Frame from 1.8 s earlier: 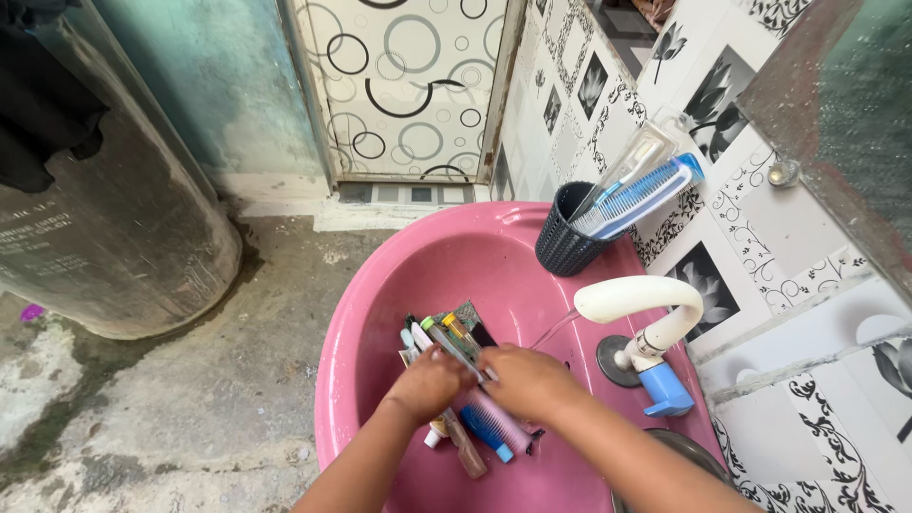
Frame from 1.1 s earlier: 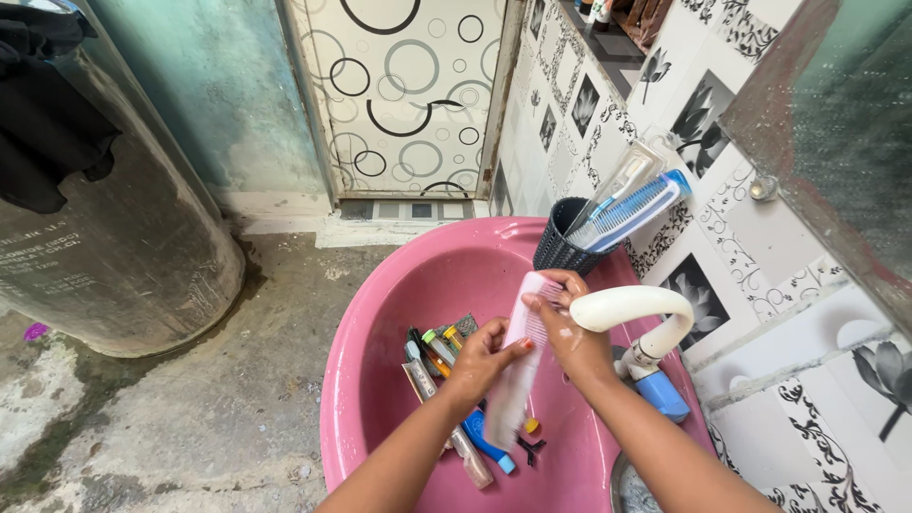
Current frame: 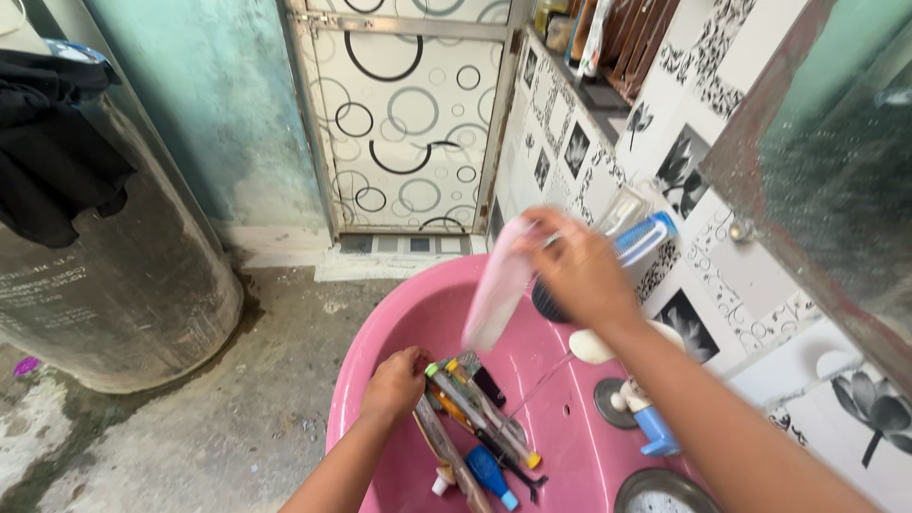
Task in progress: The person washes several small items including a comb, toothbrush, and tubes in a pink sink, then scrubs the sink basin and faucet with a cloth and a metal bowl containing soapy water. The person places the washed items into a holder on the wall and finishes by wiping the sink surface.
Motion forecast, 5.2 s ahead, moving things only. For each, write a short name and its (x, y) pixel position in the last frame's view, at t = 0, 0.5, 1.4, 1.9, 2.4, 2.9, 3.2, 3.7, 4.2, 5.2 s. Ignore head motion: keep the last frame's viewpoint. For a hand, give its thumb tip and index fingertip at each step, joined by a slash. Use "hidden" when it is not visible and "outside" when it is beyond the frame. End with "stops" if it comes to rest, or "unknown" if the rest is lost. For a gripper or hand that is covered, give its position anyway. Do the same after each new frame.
pink comb: (497, 285) (594, 233) (614, 254) stops
clear toothbrush case with beige end: (459, 470) (459, 470) (499, 433) (523, 371) (516, 394) (547, 377) (553, 379) (462, 332) (612, 196) (609, 276)
left hand: (417, 371)/(426, 362) (411, 369)/(419, 359) (484, 446)/(488, 419) (512, 371)/(517, 394) (513, 373)/(514, 413) (505, 383)/(517, 406) (529, 392)/(538, 395) (436, 356)/(431, 354) (418, 339)/(421, 331) (415, 395)/(432, 376)
right hand: (519, 249)/(528, 219) (625, 199)/(639, 173) (508, 398)/(493, 380) (513, 368)/(516, 350) (557, 316)/(556, 326) (567, 327)/(602, 313) (565, 335)/(572, 336) (466, 333)/(474, 291) (620, 175)/(639, 125) (489, 313)/(478, 294)

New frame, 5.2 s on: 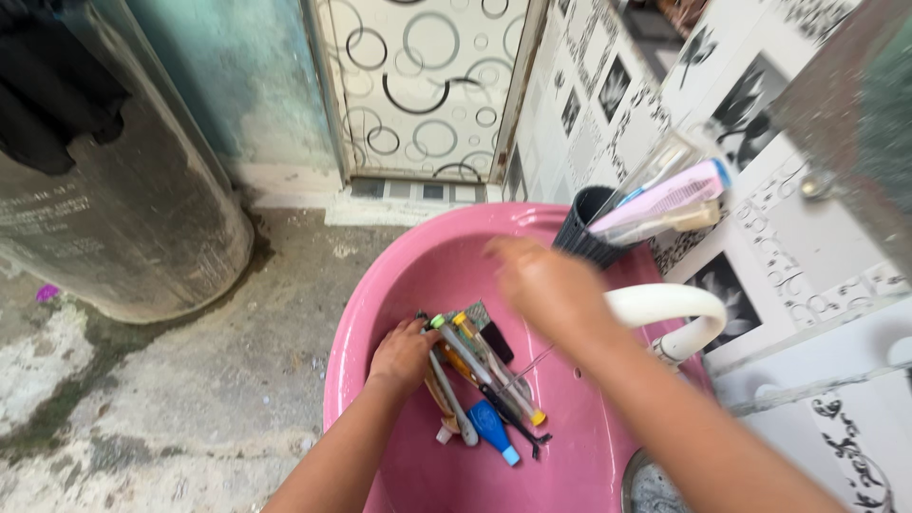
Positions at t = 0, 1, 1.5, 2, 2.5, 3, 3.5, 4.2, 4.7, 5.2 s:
light blue toothbrush: (449, 396) (533, 379) (528, 338) (520, 284) (629, 183) (605, 208) (613, 235) stops
black razor handle: (514, 419) (514, 419) (514, 419) (514, 419) (514, 419) (514, 419) (515, 429) (519, 468) (522, 369) (539, 318)
left hand: (421, 348)/(439, 329) (544, 326)/(543, 322) (574, 334)/(567, 325) (467, 237)/(477, 245) (446, 263)/(451, 267) (446, 306)/(448, 305) (458, 372)/(461, 370) (444, 375)/(448, 372) (506, 386)/(507, 363) (498, 331)/(491, 316)
right hand: (505, 269)/(494, 248) (534, 361)/(523, 332) (543, 354)/(547, 341) (515, 263)/(517, 190) (644, 158)/(655, 134) (617, 198)/(652, 144) (499, 397)/(489, 386) (502, 420)/(497, 412) (517, 345)/(528, 343) (523, 345)/(511, 321)

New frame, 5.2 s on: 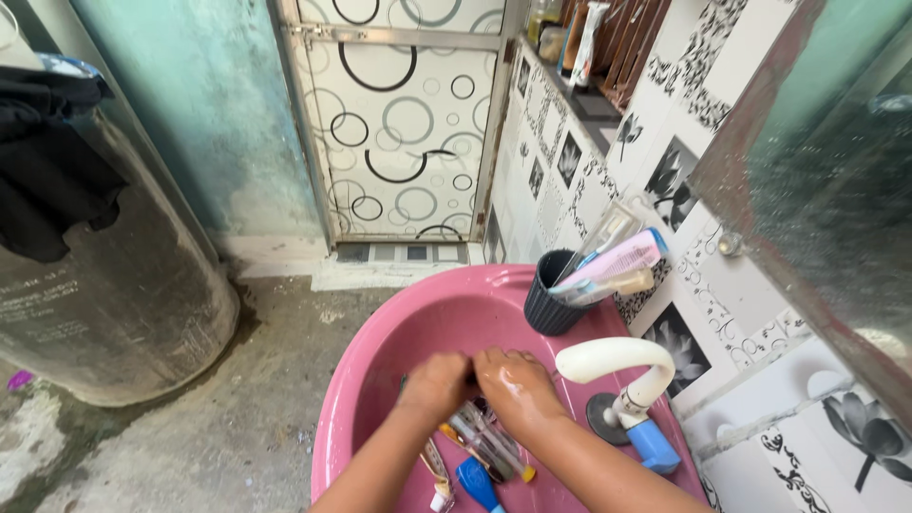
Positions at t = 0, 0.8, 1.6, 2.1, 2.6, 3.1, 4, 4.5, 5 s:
black razor handle: (513, 370) (532, 287) hidden hidden hidden (558, 250) hidden hidden hidden
clear tube with yellow caps: (500, 443) (500, 443) (500, 443) (500, 443) (500, 443) (500, 443) (500, 443) (450, 401) (501, 399)
left hand: (476, 384)/(469, 370) (423, 315)/(430, 289) (508, 441)/(513, 424) (505, 436)/(509, 426) (470, 376)/(477, 367) (448, 317)/(449, 308) (400, 383)/(399, 384) (386, 396)/(388, 390) (526, 406)/(523, 380)
right hand: (500, 397)/(487, 374) (586, 240)/(584, 238) (510, 435)/(503, 424) (516, 420)/(509, 410) (476, 361)/(473, 347) (574, 232)/(578, 204) (464, 430)/(469, 410) (475, 424)/(478, 410) (501, 448)/(495, 424)

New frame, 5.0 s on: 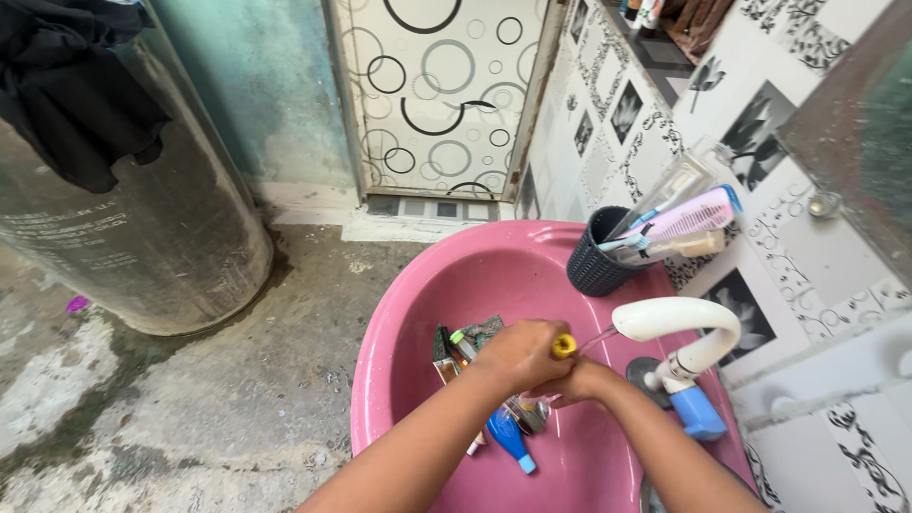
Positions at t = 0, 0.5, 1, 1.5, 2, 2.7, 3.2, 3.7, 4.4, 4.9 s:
clear tube with yellow caps: (559, 356) (558, 350) (567, 244) (689, 171) (673, 189) (654, 211) (614, 214) (601, 214) stops
clear tube with green caps: (492, 376) (492, 376) (492, 376) (492, 376) (492, 376) (492, 376) (492, 376) (492, 376) (505, 344) (523, 344)
left hand: (571, 366)/(568, 340) (581, 321)/(573, 306) (492, 255)/(489, 260) (478, 279)/(478, 278) (470, 283)/(471, 282) (470, 287)/(471, 285) (461, 298)/(464, 295) (444, 325)/(446, 320) (487, 353)/(489, 312) (516, 374)/(504, 365)
right hand: (535, 404)/(529, 381) (547, 358)/(553, 345) (549, 255)/(638, 164) (672, 181)/(772, 125) (681, 181)/(742, 110) (648, 196)/(702, 152) (621, 203)/(624, 172) (501, 379)/(503, 369) (524, 351)/(522, 339) (540, 316)/(539, 312)

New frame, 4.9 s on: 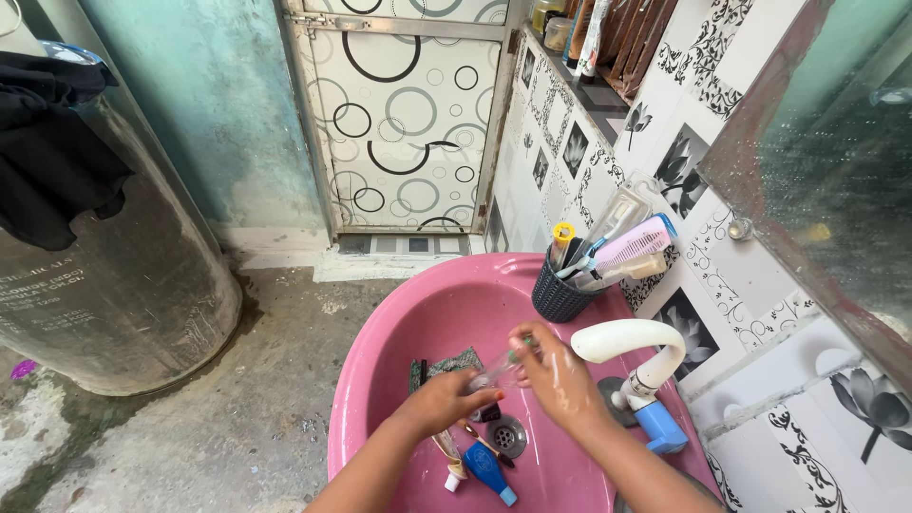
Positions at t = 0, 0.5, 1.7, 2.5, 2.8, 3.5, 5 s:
clear tube with green caps: (497, 370) (507, 304) (601, 245) (611, 245) stops
orange and black toothbrush: (477, 435) (477, 435) (477, 435) (451, 418) (450, 401) (577, 181) (563, 254)
left hand: (493, 401)/(481, 393) (483, 365)/(482, 357) (442, 351)/(445, 346) (412, 391)/(416, 382) (404, 380)/(411, 373) (416, 354)/(422, 343) (417, 365)/(424, 356)
right hand: (510, 342)/(509, 338) (534, 259)/(537, 242) (611, 238)/(619, 235) (492, 458)/(488, 451) (499, 424)/(497, 421) (598, 143)/(615, 152) (576, 240)/(576, 242)

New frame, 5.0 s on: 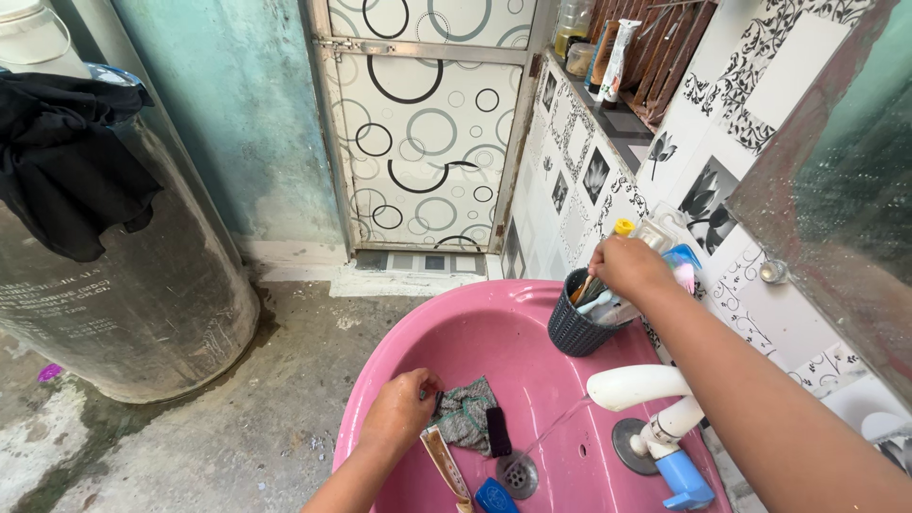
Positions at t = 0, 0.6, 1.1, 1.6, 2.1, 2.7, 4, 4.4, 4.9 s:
black razor handle: hidden hidden hidden hidden (554, 477) outside (476, 482) (440, 458) (454, 414)
small black razor head: (436, 403) (436, 403) (436, 403) hidden hidden hidden (432, 456) (417, 447) (409, 407)
left hand: (429, 396)/(437, 387) (425, 391)/(431, 380) (416, 402)/(424, 392) (435, 412)/(444, 392) (438, 432)/(448, 416) (531, 451)/(554, 442) (433, 447)/(427, 436) (412, 436)/(419, 408) (400, 404)/(407, 390)
right hand: (597, 270)/(597, 273) (624, 316)/(628, 296) (617, 311)/(612, 285) (633, 232)/(629, 226) (521, 373)/(524, 372) outside/(674, 503) (497, 456)/(518, 403) (466, 430)/(490, 380) (448, 392)/(430, 366)

